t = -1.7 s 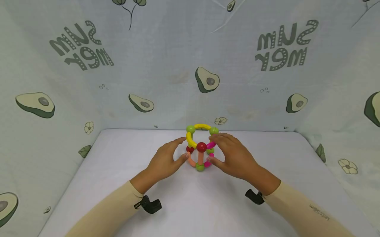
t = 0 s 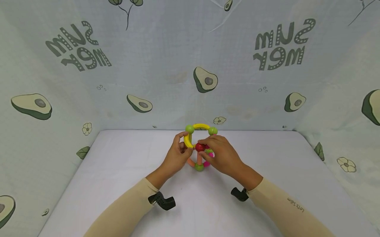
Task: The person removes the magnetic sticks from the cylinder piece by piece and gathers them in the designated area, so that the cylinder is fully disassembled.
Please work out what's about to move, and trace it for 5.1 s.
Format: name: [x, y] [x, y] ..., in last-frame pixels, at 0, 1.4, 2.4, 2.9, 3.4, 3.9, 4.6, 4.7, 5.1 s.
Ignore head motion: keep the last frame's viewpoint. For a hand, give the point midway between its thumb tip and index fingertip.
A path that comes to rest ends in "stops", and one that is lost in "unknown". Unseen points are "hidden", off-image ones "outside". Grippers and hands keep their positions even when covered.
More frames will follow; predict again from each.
yellow curved magnetic stick: [187, 141] [186, 141] [186, 141] [186, 142] [187, 146] [189, 149] [194, 153] [196, 153] [199, 154]
yellow curved magnetic stick: [201, 126] [201, 126] [201, 126] [200, 127] [198, 127] [196, 128] [192, 130] [191, 131] [189, 133]
green magnetic ball: [189, 130] [189, 130] [189, 130] [189, 131] [188, 133] [187, 137] [189, 142] [189, 143] [190, 145]
lime straight magnetic stick: [191, 138] [191, 138] [191, 138] [190, 141] hidden hidden [188, 153] [189, 153] [190, 156]
left hand: [197, 142] [192, 148] [194, 153] [195, 155] [194, 159] [193, 162] [193, 167] [194, 168] [195, 171]
right hand: [207, 151] [212, 146] [216, 163] [215, 163] [214, 162] [214, 161] [218, 162] stops

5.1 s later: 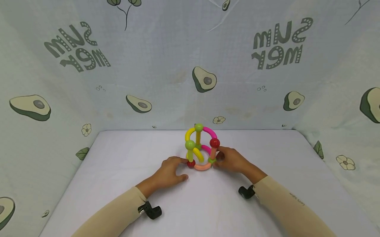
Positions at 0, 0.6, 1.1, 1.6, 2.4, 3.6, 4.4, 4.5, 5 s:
yellow curved magnetic stick: [198, 154] [203, 153] [206, 154] [208, 153] [209, 152] [213, 160] [216, 200] stops
yellow curved magnetic stick: [189, 133] [186, 137] [187, 141] stops
green magnetic ball: [190, 145] [192, 148] [196, 150] [198, 151] [201, 150] stops
lime straight magnetic stick: [190, 155] [193, 158] [196, 160] [198, 161] stops
left hand: [195, 170] [197, 174] [200, 177] [199, 176] [205, 154] [211, 152] stops
right hand: [221, 161] [220, 157] [220, 153] [220, 150] [219, 155] [214, 165] [214, 173] [214, 179] [218, 207]

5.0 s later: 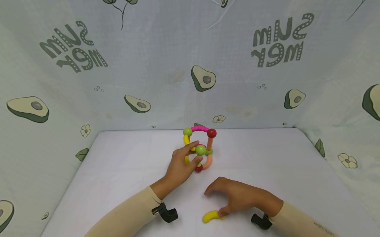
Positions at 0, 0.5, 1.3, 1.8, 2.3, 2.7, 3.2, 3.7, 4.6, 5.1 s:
yellow curved magnetic stick: [212, 215] [209, 213] [211, 192] [213, 190] [229, 176] [238, 168] [241, 165] stops
left hand: [209, 151] [208, 151] [208, 151] [206, 150] [204, 149] [203, 149] [202, 149] [201, 145] [199, 144] [192, 143]
right hand: [219, 207] [220, 217] [218, 199] [216, 195] [233, 179] [242, 171] [245, 168] [237, 160] [206, 153] [206, 153]

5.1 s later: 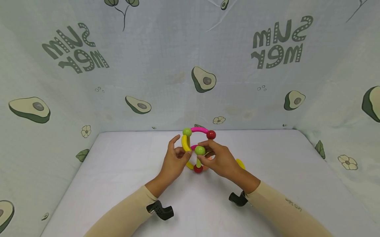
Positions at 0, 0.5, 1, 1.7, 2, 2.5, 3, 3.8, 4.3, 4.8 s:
green magnetic ball: [200, 151] [200, 151] [200, 151] [200, 150] [200, 150] [202, 148] [215, 144] [222, 136] stops
left hand: [192, 144] [188, 147] [186, 148] [208, 160] stops
right hand: [206, 154] [205, 154] [205, 153] [206, 153] [206, 152] [207, 150] [220, 144] [229, 136] stops

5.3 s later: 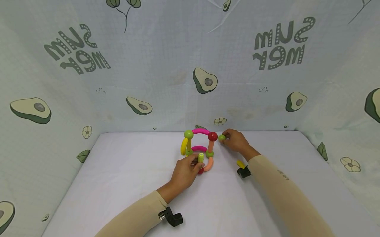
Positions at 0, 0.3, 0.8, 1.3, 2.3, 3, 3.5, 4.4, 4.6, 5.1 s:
lime straight magnetic stick: [201, 159] [201, 159] [201, 159] [201, 159] [201, 160] [202, 159] [208, 158] [233, 159] [239, 159] [253, 159]
left hand: [210, 162] [210, 163] [210, 163] [205, 163] [207, 170] stops
right hand: [230, 139] [230, 139] [230, 137] [226, 150] [207, 169] [208, 167] [214, 165] [246, 163] [252, 162] [265, 163]

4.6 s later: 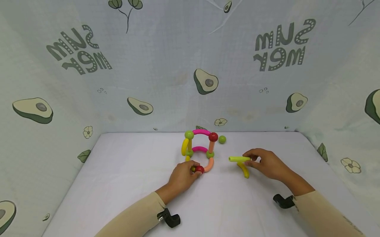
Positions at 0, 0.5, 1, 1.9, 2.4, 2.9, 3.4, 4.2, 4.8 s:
yellow curved magnetic stick: [185, 147] [185, 147] [185, 147] [185, 147] [185, 147] [185, 147] [185, 147] [188, 154] [197, 160]
lime straight magnetic stick: [240, 159] [253, 160] [261, 162] [264, 165] stops
left hand: [208, 171] [208, 171] [208, 172] [208, 171] [208, 172] [196, 177] [191, 159] [192, 160] [194, 166]
right hand: [252, 162] [266, 164] [275, 165] [279, 167] [262, 160] [231, 164] [218, 170] [216, 168] [218, 166]

